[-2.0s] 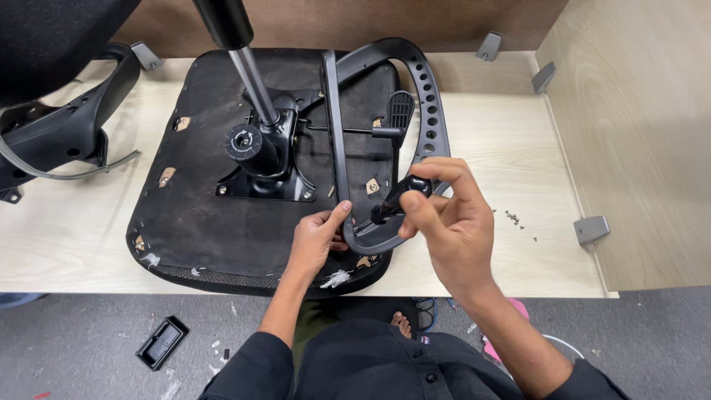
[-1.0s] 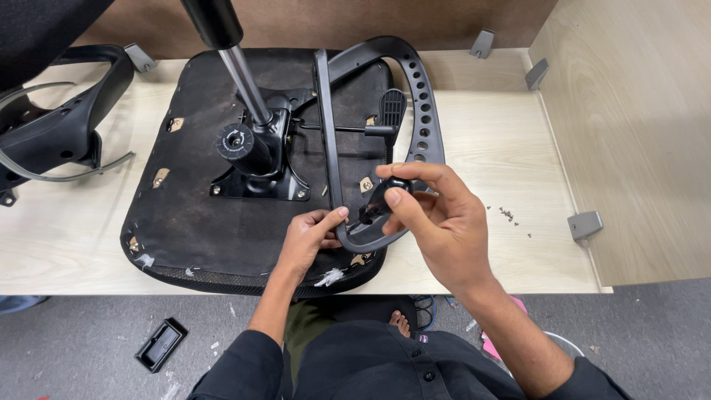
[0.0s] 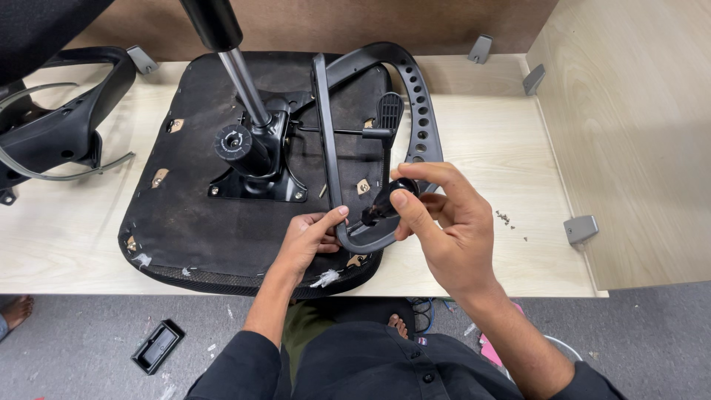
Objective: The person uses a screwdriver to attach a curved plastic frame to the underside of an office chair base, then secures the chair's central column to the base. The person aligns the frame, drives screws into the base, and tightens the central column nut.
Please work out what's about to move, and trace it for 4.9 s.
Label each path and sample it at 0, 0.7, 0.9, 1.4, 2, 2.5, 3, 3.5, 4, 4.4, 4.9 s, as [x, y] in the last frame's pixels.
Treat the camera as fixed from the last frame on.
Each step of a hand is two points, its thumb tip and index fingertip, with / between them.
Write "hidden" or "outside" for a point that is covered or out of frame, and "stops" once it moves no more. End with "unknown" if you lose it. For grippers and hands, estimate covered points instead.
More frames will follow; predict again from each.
right hand: [401, 200]/[400, 176] [415, 188]/[402, 172] [402, 191]/[402, 181] [400, 197]/[398, 184] [402, 192]/[397, 184] [403, 194]/[403, 181] [408, 197]/[402, 180] [416, 191]/[405, 175] [415, 200]/[407, 181] [415, 208]/[410, 187] [410, 206]/[415, 182]

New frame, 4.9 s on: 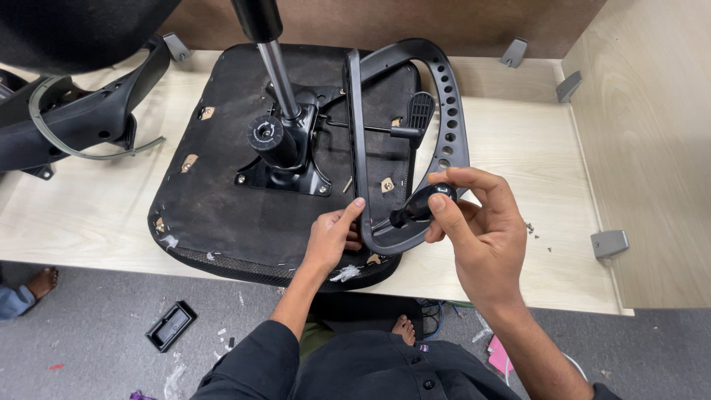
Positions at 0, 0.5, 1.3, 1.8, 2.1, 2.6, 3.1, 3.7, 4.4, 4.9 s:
black-handled screwdriver: [414, 208] [416, 214] [435, 209] [438, 197] [450, 186] [494, 173] [605, 194] [564, 231] [535, 235] [524, 237]
left hand: [359, 200]/[364, 224] [360, 198]/[369, 215] [362, 195]/[366, 220] [361, 197]/[367, 221] [362, 198]/[365, 216] [400, 211]/[394, 196] [462, 186]/[456, 182] [538, 201]/[525, 212] [520, 202]/[508, 204] [518, 207]/[512, 207]
right hand: [441, 204]/[448, 180] [435, 215]/[443, 187] [466, 211]/[472, 182] [472, 194]/[484, 167] [494, 179]/[505, 159] [552, 170]/[567, 151] [683, 188]/[702, 168] [538, 213]/[542, 205] [521, 228]/[528, 230] [512, 234]/[519, 237]

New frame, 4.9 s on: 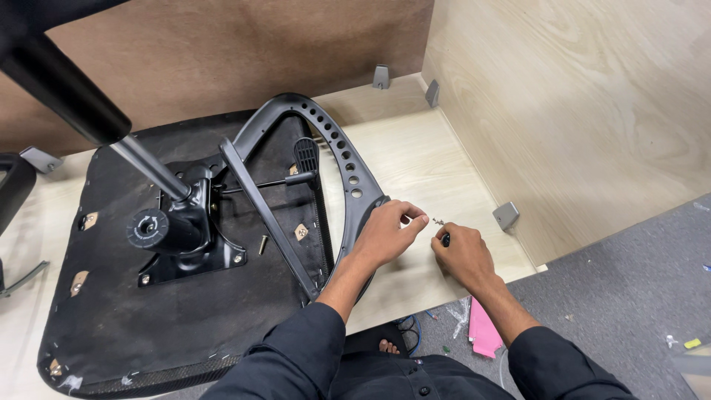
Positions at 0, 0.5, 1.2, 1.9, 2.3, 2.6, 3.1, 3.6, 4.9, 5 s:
black-handled screwdriver: [446, 239] [444, 235] [387, 220] [398, 213] [411, 211] [416, 213] [467, 169] [458, 131] [302, 217] [301, 221]
curved perforated plastic armrest frame: [357, 193] [357, 193] [355, 197] [351, 188] [353, 182] [354, 182] [357, 147] [341, 143] [328, 149] [329, 151]
left hand: [425, 219]/[423, 219] [408, 212]/[407, 210] [281, 205]/[262, 203] [260, 185]/[258, 191] [183, 207]/[247, 196] [169, 220]/[232, 206] [221, 225]/[256, 229] [230, 227]/[258, 230] [265, 250]/[273, 255] [269, 248]/[275, 255]
right hand: [435, 240]/[442, 240] [432, 236]/[439, 234] [367, 230]/[390, 223] [378, 223]/[387, 219] [389, 219]/[393, 199] [394, 218]/[398, 190] [410, 165]/[416, 144] [394, 139]/[393, 117] [285, 187]/[288, 187] [285, 196]/[292, 192]

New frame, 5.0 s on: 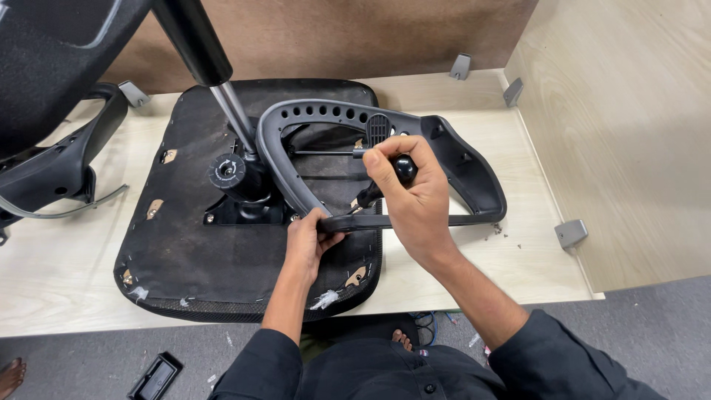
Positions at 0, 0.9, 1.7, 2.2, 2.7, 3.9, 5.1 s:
black-handled screwdriver: [378, 188] [367, 194] [362, 194] [381, 198] [383, 197] [363, 191] [369, 197]
right hand: [369, 160]/[375, 157] [364, 171]/[382, 168] [369, 164]/[383, 160] [381, 189]/[407, 183] [392, 182]/[413, 186] [359, 179]/[381, 174] [378, 184]/[393, 174]

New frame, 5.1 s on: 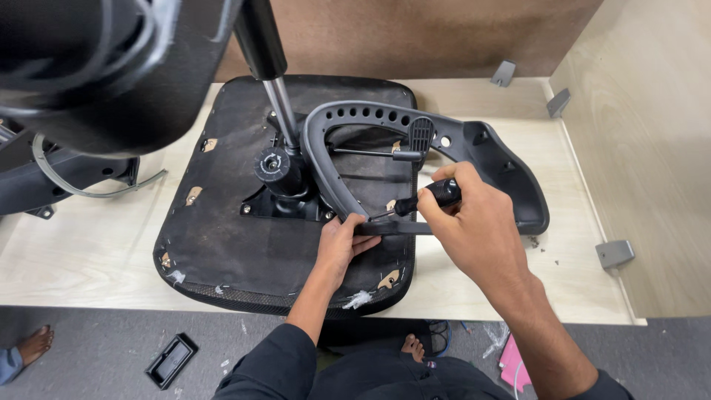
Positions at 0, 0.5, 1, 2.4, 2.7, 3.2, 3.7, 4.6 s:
black-handled screwdriver: [411, 203] [406, 198] [409, 194] [405, 196] [405, 193] [401, 195] [396, 196] [403, 198]
right hand: [422, 191]/[437, 181] [407, 183]/[432, 174] [417, 191]/[426, 170] [408, 184]/[432, 176] [405, 188]/[419, 166] [401, 196]/[410, 177] [396, 193]/[417, 180] [403, 182]/[441, 193]

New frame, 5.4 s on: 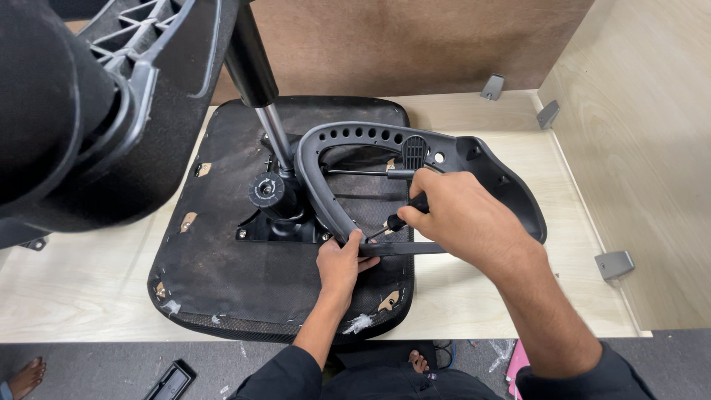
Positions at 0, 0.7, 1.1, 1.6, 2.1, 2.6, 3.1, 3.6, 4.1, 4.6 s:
right hand: [400, 212]/[421, 202] [399, 219]/[413, 201] [404, 209]/[431, 205] [397, 209]/[428, 194] [395, 215]/[412, 198] [400, 218]/[408, 192] [405, 223]/[412, 202] [406, 211]/[425, 201] [399, 213]/[431, 204] [406, 224]/[404, 196]

